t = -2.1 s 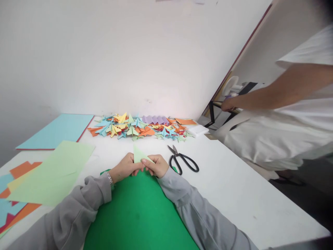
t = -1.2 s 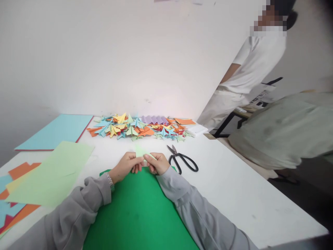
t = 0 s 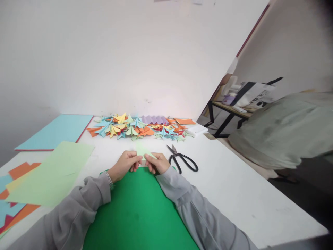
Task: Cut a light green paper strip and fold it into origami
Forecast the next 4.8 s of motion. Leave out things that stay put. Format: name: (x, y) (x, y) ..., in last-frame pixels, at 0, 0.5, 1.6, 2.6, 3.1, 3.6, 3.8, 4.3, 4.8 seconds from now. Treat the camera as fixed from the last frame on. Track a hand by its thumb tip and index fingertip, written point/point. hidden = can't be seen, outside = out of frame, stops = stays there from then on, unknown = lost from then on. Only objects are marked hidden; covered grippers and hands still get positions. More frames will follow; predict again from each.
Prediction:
right hand: (145, 154)/(147, 164) (144, 155)/(149, 166) (148, 150)/(151, 165) (149, 149)/(152, 163) (154, 146)/(155, 160) (152, 147)/(154, 162) (157, 144)/(153, 162) (147, 151)/(147, 166) (148, 151)/(150, 167)

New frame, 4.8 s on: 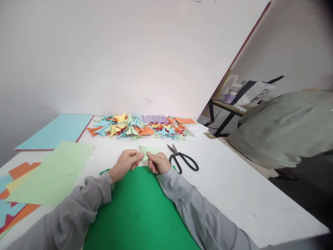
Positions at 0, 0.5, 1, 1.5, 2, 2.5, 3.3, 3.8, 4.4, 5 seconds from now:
light green folded paper: (147, 150) (148, 150) (143, 149) (146, 153) (145, 152) (144, 152) (145, 150) (143, 151) (145, 152) (142, 143)
left hand: (144, 153)/(140, 161) (145, 153)/(142, 160) (145, 154)/(139, 161) (141, 149)/(137, 158) (133, 144)/(135, 154) (136, 145)/(136, 156) (148, 159)/(143, 167) (145, 158)/(142, 165) (145, 159)/(143, 166) (142, 148)/(142, 144)
right hand: (147, 151)/(150, 167) (141, 157)/(144, 169) (141, 159)/(145, 164) (142, 159)/(144, 166) (144, 159)/(145, 165) (142, 159)/(144, 165) (145, 153)/(147, 166) (151, 148)/(150, 161) (163, 140)/(155, 150) (147, 152)/(142, 149)

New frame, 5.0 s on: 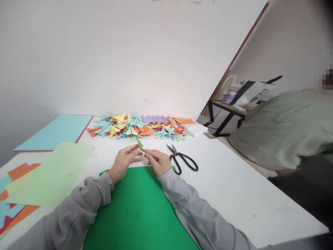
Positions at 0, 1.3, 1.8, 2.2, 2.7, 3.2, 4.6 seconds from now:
light green folded paper: (140, 145) (144, 155) (145, 158) (145, 158) (144, 158) (149, 158) (146, 159)
left hand: (140, 150)/(141, 146) (144, 156)/(145, 149) (145, 158)/(147, 152) (145, 159)/(147, 152) (144, 156)/(146, 151) (147, 158)/(147, 151) (143, 153)/(145, 151)

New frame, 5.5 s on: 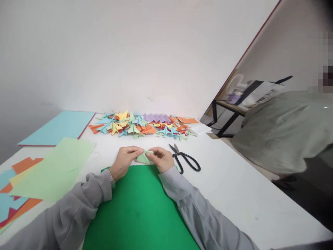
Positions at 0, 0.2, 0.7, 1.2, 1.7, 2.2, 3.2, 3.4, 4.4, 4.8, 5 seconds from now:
left hand: (143, 151)/(144, 151) (142, 150)/(144, 151) (144, 152)/(145, 153) (145, 151)/(145, 154) (146, 154)/(147, 156) (144, 153)/(147, 152) (146, 158)/(144, 157) (146, 159)/(143, 157) (148, 156)/(148, 156) (147, 156)/(147, 159) (146, 156)/(147, 159)
right hand: (146, 153)/(148, 151) (146, 153)/(148, 152) (147, 153)/(148, 154) (145, 155)/(147, 154) (144, 156)/(147, 158) (149, 150)/(151, 152) (145, 152)/(147, 152) (147, 149)/(148, 149) (147, 154)/(148, 154) stops

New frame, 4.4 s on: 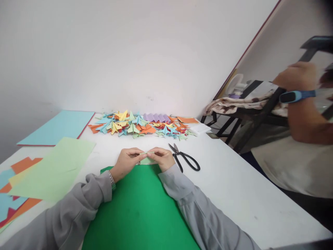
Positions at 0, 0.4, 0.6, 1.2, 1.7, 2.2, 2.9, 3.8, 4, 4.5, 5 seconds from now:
light green folded paper: (147, 159) (146, 160) (146, 160) (143, 161) (144, 160) (143, 163) (144, 163) (145, 158) (148, 156) (142, 151) (146, 157)
left hand: (148, 156)/(148, 156) (146, 156)/(147, 159) (146, 156)/(147, 159) (143, 154)/(143, 158) (145, 154)/(144, 156) (145, 157)/(142, 160) (145, 156)/(140, 160) (142, 152)/(141, 156) (145, 158)/(144, 143) (143, 152)/(145, 155) (146, 154)/(146, 160)
right hand: (146, 154)/(148, 154) (146, 155)/(148, 154) (146, 155)/(147, 154) (144, 155)/(146, 156) (147, 151)/(147, 155) (143, 156)/(146, 159) (146, 154)/(149, 157) (149, 149)/(150, 153) (151, 147)/(152, 152) (149, 147)/(148, 149) (148, 149)/(147, 151)

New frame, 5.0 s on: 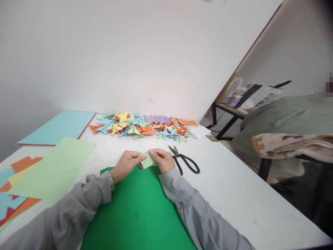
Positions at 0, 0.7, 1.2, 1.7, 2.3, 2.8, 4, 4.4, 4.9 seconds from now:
light green folded paper: (147, 160) (148, 159) (145, 157) (144, 158) (141, 163) (142, 162) (148, 158) (145, 152) (144, 153)
left hand: (147, 157)/(147, 162) (149, 158)/(146, 165) (146, 156)/(146, 161) (144, 153)/(147, 152) (145, 154)/(144, 158) (144, 154)/(144, 158) (145, 154)/(140, 162) (143, 152)/(139, 160) (148, 159)/(145, 164)
right hand: (149, 151)/(148, 153) (152, 149)/(151, 157) (149, 151)/(150, 165) (148, 154)/(145, 161) (146, 157)/(146, 168) (146, 155)/(150, 168) (152, 149)/(153, 164) (147, 154)/(149, 165) (145, 156)/(148, 167)

